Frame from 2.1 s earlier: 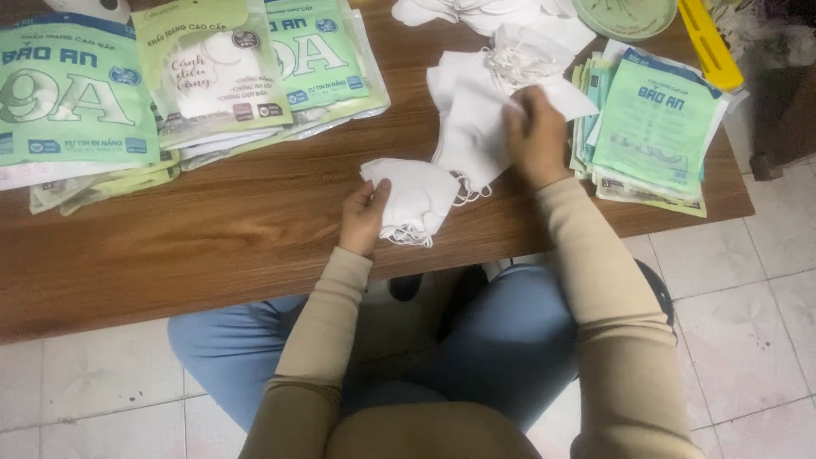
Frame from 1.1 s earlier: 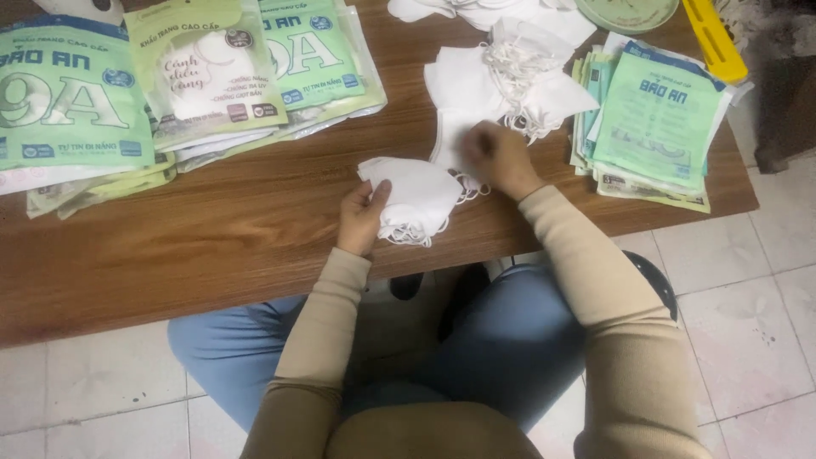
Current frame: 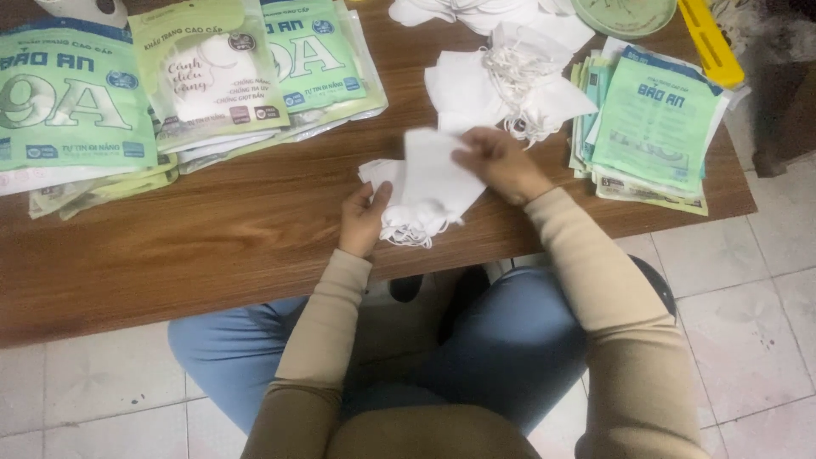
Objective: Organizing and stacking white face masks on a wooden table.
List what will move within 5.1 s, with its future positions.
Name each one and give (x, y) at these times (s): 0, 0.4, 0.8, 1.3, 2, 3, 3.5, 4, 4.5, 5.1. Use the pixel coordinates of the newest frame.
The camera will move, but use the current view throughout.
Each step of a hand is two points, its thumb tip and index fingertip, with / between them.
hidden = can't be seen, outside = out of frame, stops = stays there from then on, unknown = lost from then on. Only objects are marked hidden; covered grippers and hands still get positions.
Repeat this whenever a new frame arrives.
stack of white face masks: (400, 204) (412, 199) (411, 199) (417, 197) (413, 191) (413, 192) (407, 191) (413, 192) stops
white face mask: (439, 175) (421, 192) hidden hidden hidden hidden hidden hidden hidden hidden
white face mask: hidden (465, 139) (465, 139) (465, 139) (472, 148) (471, 145) (475, 147) (430, 188) hidden hidden
right hand: (452, 151)/(450, 149) (429, 176)/(431, 172) (470, 152)/(478, 128) (470, 161)/(490, 129) (500, 134)/(499, 125) (495, 145)/(500, 127) (509, 111)/(502, 107) (447, 167)/(443, 161) (483, 142)/(493, 124) (500, 132)/(500, 124)

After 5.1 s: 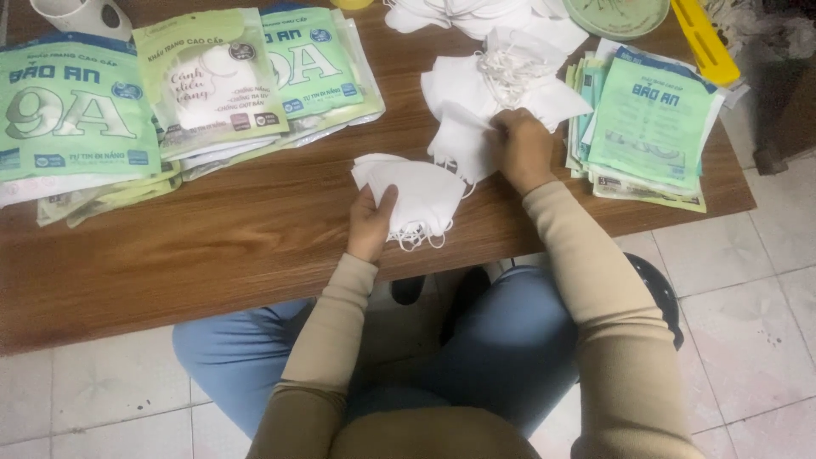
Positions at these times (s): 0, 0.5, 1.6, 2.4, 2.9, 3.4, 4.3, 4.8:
stack of white face masks: (412, 195) (413, 195) (410, 195) (412, 194) (405, 197) (409, 193) (368, 198) (384, 203)
bundle of white face masks: hidden hidden hidden hidden hidden hidden (398, 219) (467, 180)
white face mask: (464, 145) (468, 140) (423, 191) hidden hidden hidden hidden hidden
white face mask: hidden hidden (480, 133) (467, 147) (450, 158) (420, 191) hidden hidden
left hand: (393, 187)/(390, 180) (393, 186)/(389, 180) (385, 178)/(385, 178) (394, 184)/(389, 178) (392, 185)/(389, 178) (391, 181)/(388, 178) (338, 192)/(324, 167) (364, 197)/(362, 182)
right hand: (494, 133)/(494, 125) (502, 124)/(499, 124) (443, 162)/(434, 160) (484, 154)/(500, 125) (469, 136)/(469, 127) (436, 172)/(439, 164) (386, 205)/(388, 181) (485, 172)/(486, 130)

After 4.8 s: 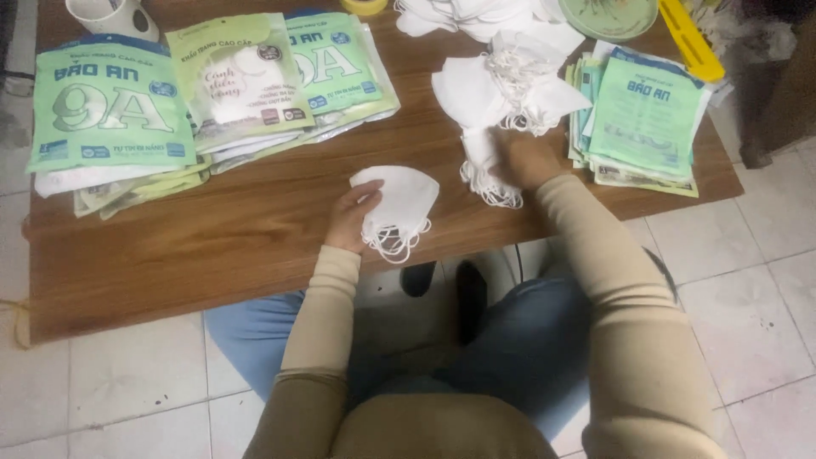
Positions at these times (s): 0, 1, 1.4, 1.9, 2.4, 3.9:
stack of white face masks: (396, 201) (416, 181) (413, 179) (418, 193) (413, 188) (398, 186)
bundle of white face masks: (487, 163) (483, 134) stops
white face mask: hidden (464, 147) (480, 155) (433, 192) hidden hidden
white face mask: hidden hidden hidden hidden (466, 149) (448, 160)
left hand: (378, 196)/(375, 182) (404, 171)/(404, 159) (407, 156)/(402, 157) (404, 168)/(399, 172) (395, 164)/(382, 171) (366, 157)/(367, 151)
right hand: (492, 172)/(492, 132) (478, 163)/(480, 131) (500, 141)/(500, 130) (438, 168)/(437, 159) (476, 152)/(482, 131) (447, 157)/(449, 130)

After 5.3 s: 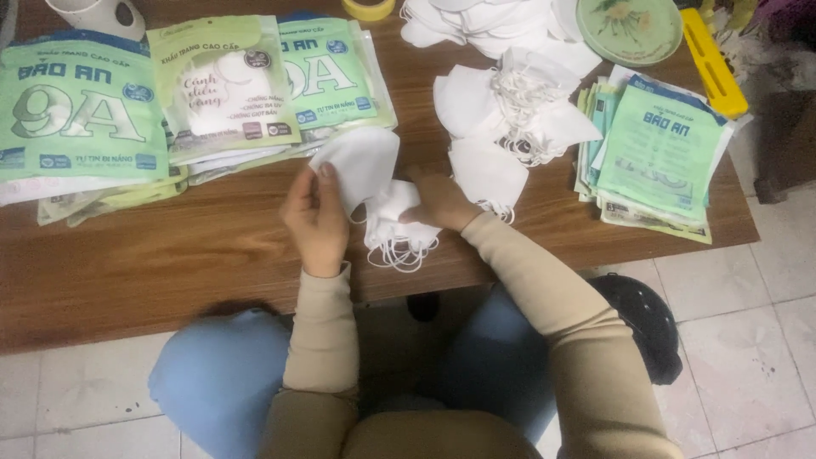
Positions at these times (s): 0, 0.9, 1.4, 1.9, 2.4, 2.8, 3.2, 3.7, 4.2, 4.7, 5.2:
stack of white face masks: (398, 214) (401, 196) (399, 192) (418, 209) (425, 215) (406, 200) (407, 202) (406, 202) (393, 196) (416, 209) (407, 202)
white face mask: hidden (479, 162) (469, 180) (431, 209) (431, 220) hidden hidden hidden hidden hidden hidden
white face mask: hidden hidden hidden hidden hidden hidden (472, 163) (472, 164) (462, 170) (423, 209) (410, 202)
left hand: (322, 170)/(330, 156) (370, 179)/(375, 171) (374, 182)/(379, 174) (390, 188)/(396, 183) (404, 187)/(405, 183) (376, 182)/(378, 175) (375, 181)/(378, 176) (375, 183)/(377, 178) (369, 179)/(371, 172) (388, 185)/(391, 180) (371, 180)/(379, 173)
right hand: (398, 219)/(405, 176) (500, 160)/(488, 136) (477, 156)/(474, 144) (432, 187)/(432, 180) (422, 189)/(424, 183) (477, 153)/(472, 144) (480, 170)/(492, 135) (487, 163)/(495, 144) (472, 148)/(472, 141) (420, 190)/(423, 179) (415, 203)/(419, 173)

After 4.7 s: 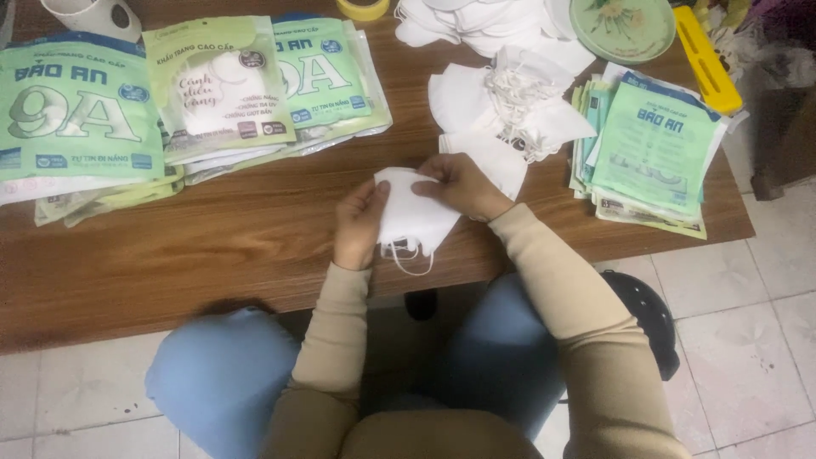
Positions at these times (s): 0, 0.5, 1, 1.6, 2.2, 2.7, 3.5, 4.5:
white face mask: hidden hidden hidden (466, 161) (466, 161) (463, 162) (463, 161) (416, 211)
left hand: (383, 184)/(386, 179) (365, 179)/(373, 172) (389, 195)/(400, 178) (376, 191)/(385, 175) (379, 193)/(389, 178) (382, 193)/(389, 179) (384, 191)/(389, 177) (393, 188)/(393, 189)
right hand: (414, 189)/(418, 177) (410, 201)/(413, 172) (426, 184)/(424, 169) (472, 171)/(490, 137) (478, 165)/(488, 138) (476, 169)/(480, 132) (478, 168)/(481, 142) (433, 177)/(431, 164)

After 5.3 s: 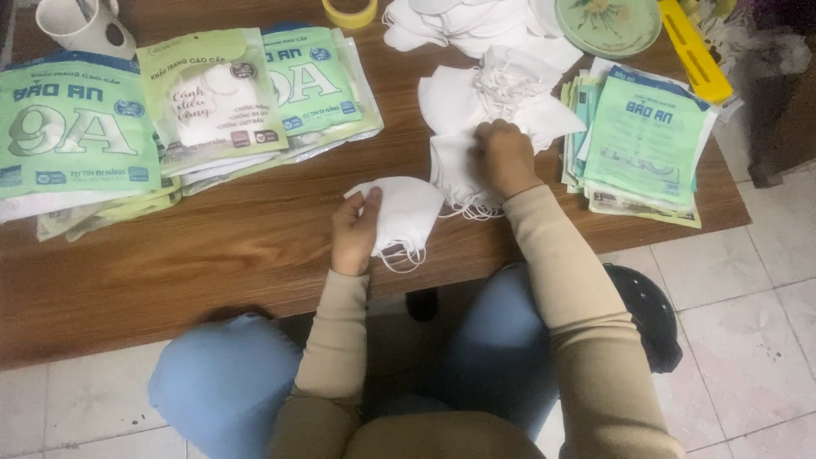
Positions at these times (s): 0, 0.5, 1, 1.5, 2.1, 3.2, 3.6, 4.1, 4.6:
white face mask: (458, 163) (443, 176) (411, 209) hidden hidden hidden hidden hidden hidden
white face mask: hidden hidden hidden (460, 162) (454, 162) (416, 203) (412, 212) hidden hidden
right hand: (478, 151)/(478, 137) (452, 152)/(447, 145) (414, 187)/(413, 179) (474, 157)/(480, 136) (473, 165)/(478, 136) (422, 181)/(420, 174) (414, 186)/(413, 180) (468, 163)/(477, 137) (476, 160)/(478, 140)

